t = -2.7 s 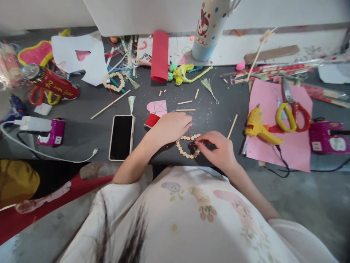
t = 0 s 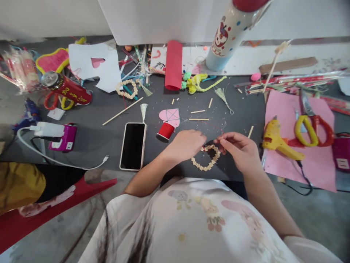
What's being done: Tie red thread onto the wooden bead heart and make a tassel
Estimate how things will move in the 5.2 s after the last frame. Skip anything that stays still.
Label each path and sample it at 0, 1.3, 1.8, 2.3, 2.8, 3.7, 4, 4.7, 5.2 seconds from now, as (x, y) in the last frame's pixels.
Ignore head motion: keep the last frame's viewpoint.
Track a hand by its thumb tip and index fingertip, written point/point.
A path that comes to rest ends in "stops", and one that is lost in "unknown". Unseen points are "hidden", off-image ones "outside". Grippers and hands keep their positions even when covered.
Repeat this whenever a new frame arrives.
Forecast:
red thread: (213, 141) (220, 143) (229, 138) (218, 123) (206, 124) (208, 141) (209, 142) stops
left hand: (204, 143)/(199, 145) (205, 143)/(200, 145) (204, 144)/(206, 144) (206, 146)/(203, 146) (203, 152)/(199, 151) (203, 151)/(199, 149) (203, 153)/(202, 152) (206, 153)/(206, 150) (208, 154)/(209, 150)
right hand: (220, 140)/(219, 140) (222, 141)/(224, 140) (229, 135)/(230, 133) (217, 124)/(217, 124) (208, 124)/(206, 124) (216, 145)/(213, 146) (215, 147)/(213, 150) (212, 154)/(209, 151) (214, 151)/(213, 150)

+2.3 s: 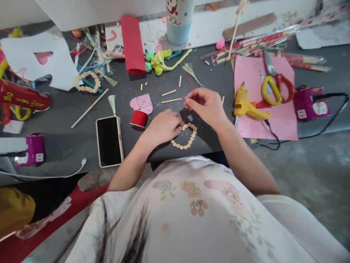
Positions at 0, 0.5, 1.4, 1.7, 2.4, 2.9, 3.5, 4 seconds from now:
red thread: (186, 101) (177, 104) (182, 121) (182, 122) stops
left hand: (181, 126)/(180, 128) (178, 133)/(176, 133) (178, 132)/(176, 131) (179, 133)/(178, 133) (181, 133)/(181, 131) (182, 133)/(183, 130) (184, 135)/(186, 134) (185, 136)/(187, 136)
right hand: (185, 101)/(185, 101) (178, 104)/(177, 104) (189, 123)/(188, 125) (188, 125)/(188, 129) (186, 132)/(185, 131) (187, 129)/(187, 129) stops

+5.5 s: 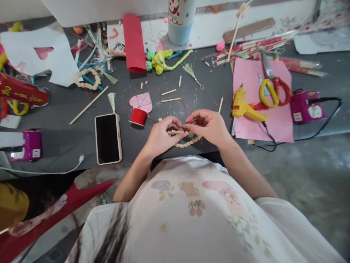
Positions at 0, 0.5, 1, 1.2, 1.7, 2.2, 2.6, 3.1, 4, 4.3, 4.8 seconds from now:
left hand: (187, 135)/(181, 128) (185, 134)/(183, 129) (185, 132)/(183, 130) (185, 131)/(184, 130) (183, 128)/(183, 130) (182, 128)/(182, 129) (182, 129)/(182, 130) (182, 128)/(181, 129) (181, 129)/(181, 130) stops
right hand: (184, 128)/(188, 123) (184, 127)/(188, 121) (184, 129)/(189, 121) (184, 130)/(188, 120) (183, 130)/(186, 119) (185, 124)/(186, 118) (187, 119)/(188, 118) (190, 120)/(190, 118) (192, 129)/(191, 121) stops

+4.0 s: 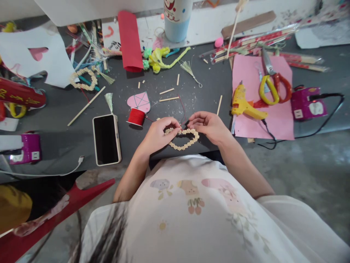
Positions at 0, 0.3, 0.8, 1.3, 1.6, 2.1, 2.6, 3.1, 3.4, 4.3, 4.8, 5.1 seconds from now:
left hand: (180, 129)/(179, 130) (179, 129)/(179, 130) (180, 131)/(179, 131) (179, 133)/(179, 133) (179, 134)/(179, 134) (177, 134)/(178, 134) (179, 133)/(179, 132) (181, 132)/(180, 131) (181, 132)/(180, 131) (183, 135)/(180, 130) (183, 136)/(179, 130) (183, 139)/(179, 132)
right hand: (191, 129)/(189, 120) (192, 130)/(190, 121) (192, 130)/(190, 122) (192, 131)/(189, 123) (193, 131)/(190, 123) (192, 132)/(190, 124) (190, 125)/(193, 117) (181, 121)/(183, 113) (189, 108)/(192, 102) (184, 127)/(184, 126) (185, 125)/(185, 125) (186, 125)/(187, 127)

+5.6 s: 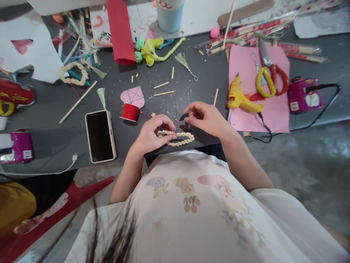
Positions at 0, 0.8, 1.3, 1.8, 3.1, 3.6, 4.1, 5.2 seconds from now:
right hand: (184, 121)/(184, 116) (180, 130)/(178, 131) (181, 132)/(181, 133) (182, 131)/(184, 132) (184, 126)/(180, 130) (184, 131)/(181, 131) (183, 133)/(179, 133) (181, 131)/(179, 131)

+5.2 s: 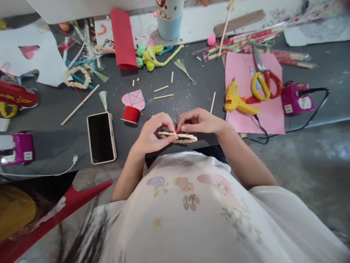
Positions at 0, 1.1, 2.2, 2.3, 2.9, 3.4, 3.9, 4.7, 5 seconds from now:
red thread: (177, 126) (180, 129) (184, 129) (181, 129) (190, 127) (180, 126) (180, 130) (191, 136) (194, 145)
right hand: (181, 132)/(179, 132) (182, 122)/(181, 129) (186, 127)/(188, 128) (184, 134)/(184, 131) (193, 113)/(193, 116) (187, 124)/(183, 120) (183, 129)/(183, 130) (198, 140)/(196, 142) (203, 143)/(201, 149)

